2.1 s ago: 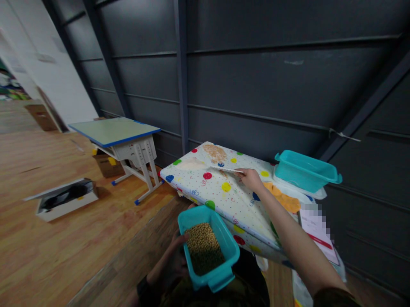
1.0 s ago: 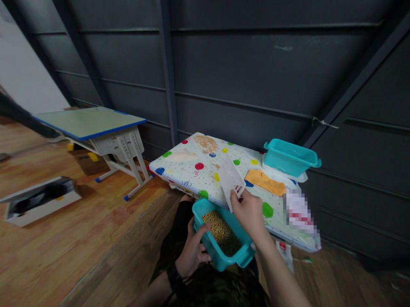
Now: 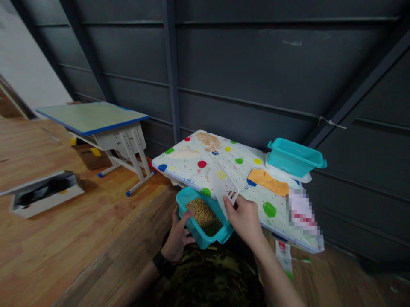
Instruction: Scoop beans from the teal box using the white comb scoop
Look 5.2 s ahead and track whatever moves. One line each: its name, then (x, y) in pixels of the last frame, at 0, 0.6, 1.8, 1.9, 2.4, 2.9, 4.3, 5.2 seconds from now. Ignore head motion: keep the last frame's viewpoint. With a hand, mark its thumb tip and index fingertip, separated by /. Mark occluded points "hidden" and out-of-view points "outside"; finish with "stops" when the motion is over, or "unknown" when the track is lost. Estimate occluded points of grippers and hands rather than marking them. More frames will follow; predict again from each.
teal plastic box with beans: (205, 217) (194, 208) (197, 211) (199, 212) (208, 218) (196, 212) (191, 209) (192, 208)
white slotted comb scoop: (224, 186) (226, 167) (256, 181) (256, 187) (251, 183) (235, 197) (217, 189) (224, 179)
left hand: (192, 208)/(184, 204) (183, 201)/(174, 198) (185, 204)/(177, 201) (188, 205)/(180, 202) (195, 210)/(187, 205) (183, 206)/(175, 201) (179, 202)/(170, 198) (180, 202)/(172, 199)
right hand: (228, 195)/(225, 200) (232, 178)/(234, 184) (256, 197)/(257, 207) (258, 198)/(259, 207) (255, 197)/(255, 207) (248, 203)/(247, 212) (229, 199)/(229, 210) (233, 186)/(235, 198)

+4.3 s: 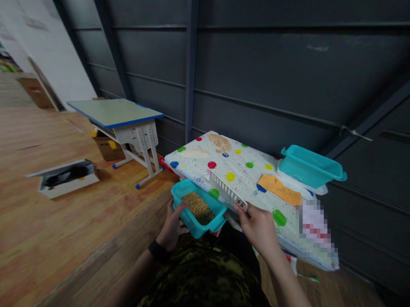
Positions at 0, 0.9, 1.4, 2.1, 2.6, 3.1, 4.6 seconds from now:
white slotted comb scoop: (227, 191) (234, 181) (234, 186) (231, 177) (229, 167) (235, 167) (246, 166)
right hand: (239, 202)/(237, 213) (243, 190)/(244, 202) (244, 193)/(246, 209) (239, 185)/(245, 200) (240, 176)/(241, 183) (242, 175)/(247, 186) (253, 177)/(255, 187)

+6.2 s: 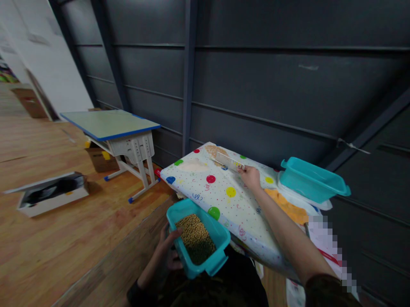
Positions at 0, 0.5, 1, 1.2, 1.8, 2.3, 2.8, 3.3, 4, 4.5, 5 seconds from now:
teal plastic box with beans: (198, 237) (200, 238) (203, 242) (208, 245) (220, 254) (213, 246) (204, 236) (198, 233) (196, 230) (195, 231) (197, 234)
white slotted comb scoop: (229, 161) (223, 165) (227, 168) (230, 168) (249, 178) (251, 203) (233, 207) (234, 187) (240, 181) (226, 165) (222, 172)
left hand: (183, 224)/(173, 221) (185, 226)/(175, 221) (189, 229)/(179, 222) (193, 231)/(186, 224) (206, 239)/(196, 230) (200, 233)/(191, 227) (192, 226)/(182, 219) (186, 223)/(177, 218) (185, 223)/(175, 216) (183, 222)/(173, 217) (185, 225)/(175, 219)
right hand: (237, 168)/(238, 172) (234, 169)/(232, 170) (237, 172)/(233, 171) (241, 173)/(237, 171) (260, 191)/(261, 194) (260, 222)/(257, 221) (244, 221)/(246, 240) (243, 201)/(244, 209) (248, 188)/(256, 204) (237, 172)/(237, 177) (236, 177)/(233, 176)

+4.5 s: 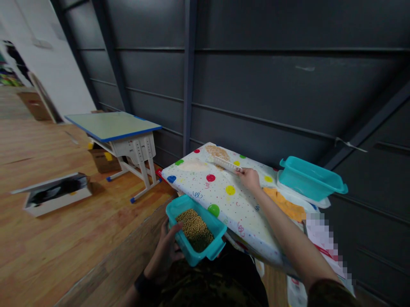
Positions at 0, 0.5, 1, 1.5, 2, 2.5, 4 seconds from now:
teal plastic box with beans: (195, 229) (197, 231) (208, 240) (202, 233) (196, 226) (198, 228) (192, 222)
white slotted comb scoop: (226, 165) (222, 171) (232, 185) (240, 201) (232, 214) (239, 193) (222, 199)
left hand: (184, 219)/(174, 215) (186, 222)/(176, 217) (195, 227)/(186, 221) unknown
right hand: (236, 171)/(237, 176) (236, 176)/(233, 175) (248, 194)/(246, 192) (252, 217)/(251, 218) (246, 229)/(240, 228) (247, 210)/(246, 216) (234, 212)/(234, 220)

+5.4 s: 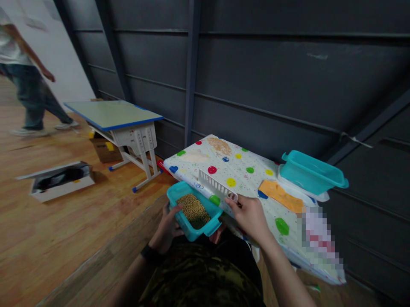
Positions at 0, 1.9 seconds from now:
white slotted comb scoop: (217, 187) (219, 178)
right hand: (228, 197)/(229, 207) (229, 189)/(231, 197)

